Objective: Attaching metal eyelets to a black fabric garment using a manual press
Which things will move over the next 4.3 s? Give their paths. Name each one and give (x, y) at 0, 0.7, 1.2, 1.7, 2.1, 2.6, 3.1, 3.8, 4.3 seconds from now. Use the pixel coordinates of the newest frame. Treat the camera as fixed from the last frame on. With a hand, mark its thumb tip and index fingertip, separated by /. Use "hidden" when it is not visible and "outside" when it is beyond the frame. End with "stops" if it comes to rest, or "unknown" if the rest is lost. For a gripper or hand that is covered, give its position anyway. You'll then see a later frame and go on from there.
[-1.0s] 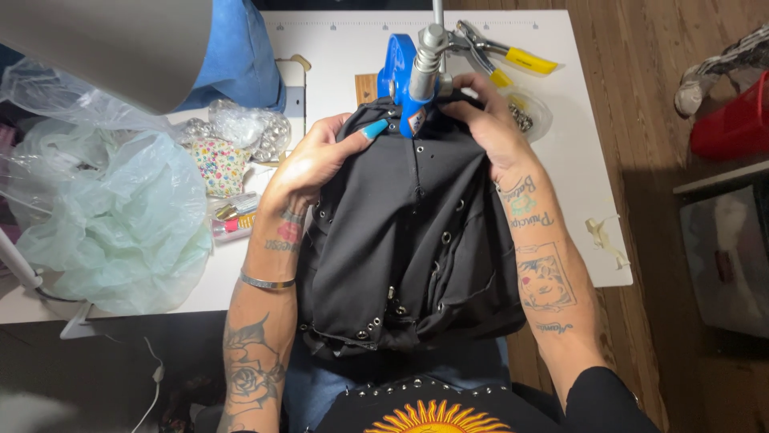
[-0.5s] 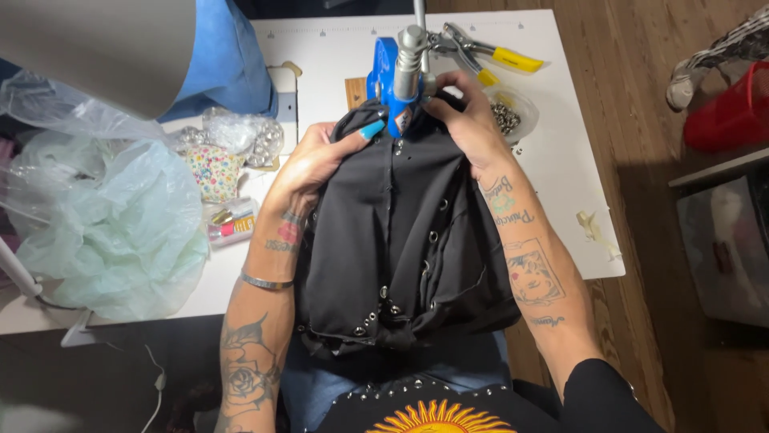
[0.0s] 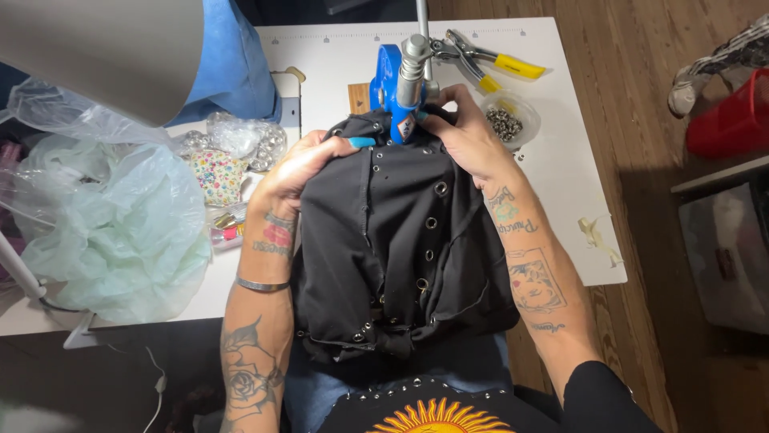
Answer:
black garment with metal eyelets: (402, 241) (416, 286) (435, 422) (415, 400) (408, 412) outside (445, 403) (410, 381) (375, 386)
left hand: (358, 143)/(356, 153) (365, 286)/(356, 245) outside (353, 383)/(303, 361) (285, 392)/(256, 369) outside outside outside outside
right hand: (420, 115)/(426, 106) (492, 269)/(467, 230) outside (464, 367)/(480, 333) (514, 368)/(527, 356) unknown

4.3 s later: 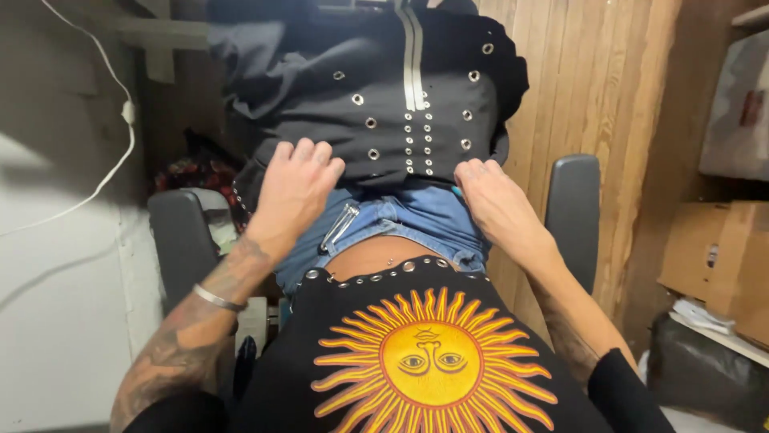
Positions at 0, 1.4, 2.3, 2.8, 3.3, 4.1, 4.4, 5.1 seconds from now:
black garment with metal eyelets: (379, 102) (378, 111) (379, 100) (379, 109) (383, 114) (382, 116) (378, 119) (379, 125)
left hand: (338, 173)/(329, 175) (339, 207)/(323, 217) (333, 194)/(323, 203) (346, 214)/(335, 217) (355, 222)/(344, 226) (338, 234)/(326, 239) (332, 232)/(320, 236) (351, 223)/(333, 230)
right hand: (462, 191)/(470, 184) (391, 157)/(363, 124) (342, 159)/(360, 169) (362, 151)/(401, 202) (365, 164)/(372, 183) (366, 163)/(370, 183) (364, 165)/(370, 185) (406, 224)/(406, 222)

